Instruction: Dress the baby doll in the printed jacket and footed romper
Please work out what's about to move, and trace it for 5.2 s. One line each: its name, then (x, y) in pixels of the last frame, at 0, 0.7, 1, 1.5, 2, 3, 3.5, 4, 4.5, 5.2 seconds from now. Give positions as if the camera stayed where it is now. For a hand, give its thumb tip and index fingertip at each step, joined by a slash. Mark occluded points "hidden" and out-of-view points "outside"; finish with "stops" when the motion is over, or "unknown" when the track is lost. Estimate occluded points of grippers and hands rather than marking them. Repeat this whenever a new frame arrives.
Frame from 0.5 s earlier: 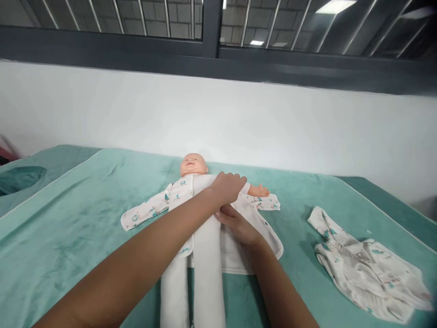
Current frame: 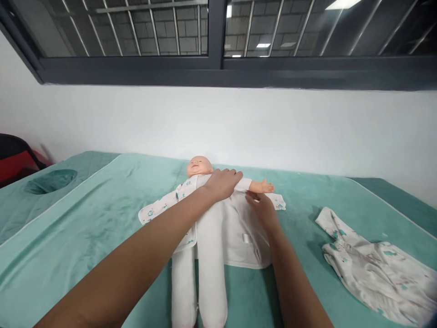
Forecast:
baby doll: (203, 210) (198, 216) (202, 215) (209, 218) (205, 226) stops
printed baby jacket: (215, 215) (220, 216) (223, 217) (213, 215) (207, 215) (205, 211) stops
left hand: (231, 185)/(236, 181) (219, 185)/(225, 186) (229, 191)/(233, 188) (223, 183)/(228, 184) (179, 200)/(188, 197) (146, 225)/(158, 216) outside outside outside outside
right hand: (246, 196)/(245, 196) (279, 185)/(279, 194) (275, 186)/(274, 190) (236, 223)/(226, 204) (238, 196)/(237, 208) (234, 212)/(240, 227) outside outside outside outside

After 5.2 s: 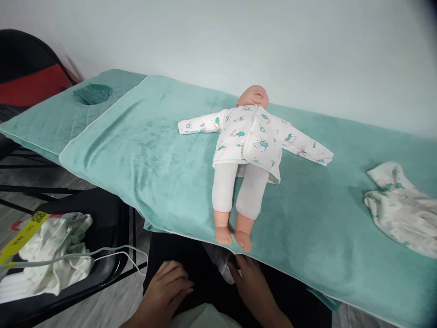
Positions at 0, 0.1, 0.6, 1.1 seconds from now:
left hand: (191, 285)/(194, 288) (179, 272)/(184, 277) (148, 248)/(152, 243) (149, 255)/(154, 246)
right hand: (232, 263)/(227, 251) (230, 264)/(225, 252) (176, 281)/(180, 246) (162, 257)/(158, 241)

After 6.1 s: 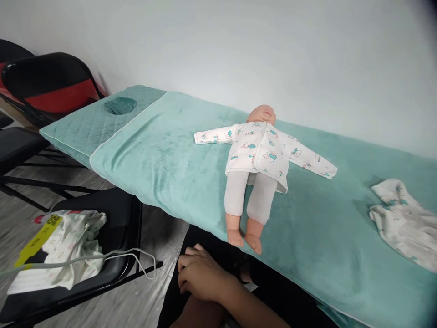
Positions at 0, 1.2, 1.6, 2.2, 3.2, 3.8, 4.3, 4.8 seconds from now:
right hand: (177, 295)/(181, 288) (185, 284)/(188, 286) (253, 275)/(248, 282) outside (336, 319)/outside outside outside (266, 304)/(259, 314)

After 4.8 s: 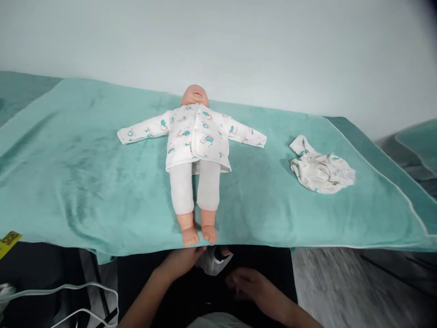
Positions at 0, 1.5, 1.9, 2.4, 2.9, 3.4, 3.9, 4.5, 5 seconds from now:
printed romper pants: (321, 169) (210, 209) (225, 224) (234, 245) (235, 257) (200, 246) (197, 240) (207, 224) (213, 231)
left hand: (207, 249)/(207, 254) (182, 216)/(184, 205) (214, 272)/(202, 223) outside/(253, 321) (224, 308)/(209, 283) (203, 217)/(186, 219) (187, 224)/(185, 216) (202, 208)/(202, 197) (214, 216)/(211, 210)
right hand: (234, 275)/(231, 286) (231, 289)/(241, 278) (249, 281)/(255, 282) unknown

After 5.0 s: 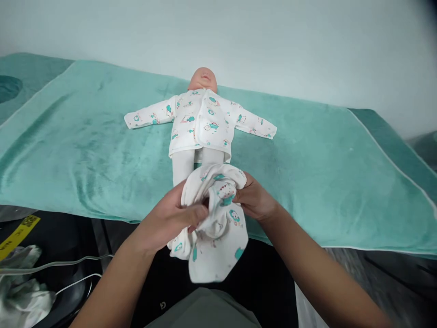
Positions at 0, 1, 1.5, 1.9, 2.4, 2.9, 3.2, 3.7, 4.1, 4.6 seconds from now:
printed romper pants: (212, 219) (200, 223) (183, 248) (188, 253) (205, 230) (212, 227) (207, 218) (205, 194) (193, 193) (190, 194)
left hand: (210, 203)/(208, 197) (199, 190)/(209, 178) (192, 221)/(187, 214) (193, 230)/(187, 233) (199, 215)/(206, 203) (211, 227)/(219, 210) (197, 192)/(201, 196) (188, 171)/(197, 162) (157, 166)/(156, 170) (182, 164)/(180, 168)
right hand: (224, 201)/(214, 191) (213, 240)/(198, 221) outside/(175, 295) outside/(145, 327) (220, 227)/(218, 228) (222, 218)/(224, 208) (222, 215)/(225, 202) (230, 191)/(233, 184) (239, 182)/(239, 176) (222, 178)/(216, 160)

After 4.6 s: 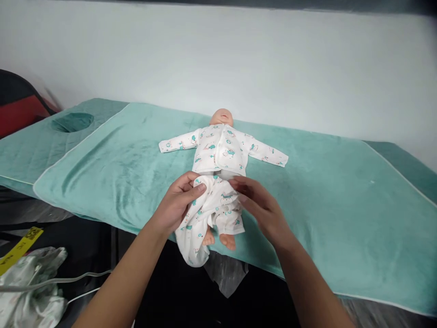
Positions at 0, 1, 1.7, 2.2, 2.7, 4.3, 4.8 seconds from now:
printed romper pants: (210, 210) (213, 212) (207, 215) (211, 209) (213, 210) (201, 255) (204, 246)
left hand: (206, 184)/(203, 188) (217, 195)/(214, 190) (207, 181)/(209, 181) (205, 186)/(208, 181) (210, 194)/(214, 186) (208, 242)/(198, 231) (209, 242)/(200, 224)
right hand: (236, 199)/(232, 183) (225, 176)/(219, 176) (208, 200)/(203, 195) (212, 192)/(203, 190) (222, 181)/(209, 178) (205, 227)/(207, 222) (203, 232)/(204, 225)

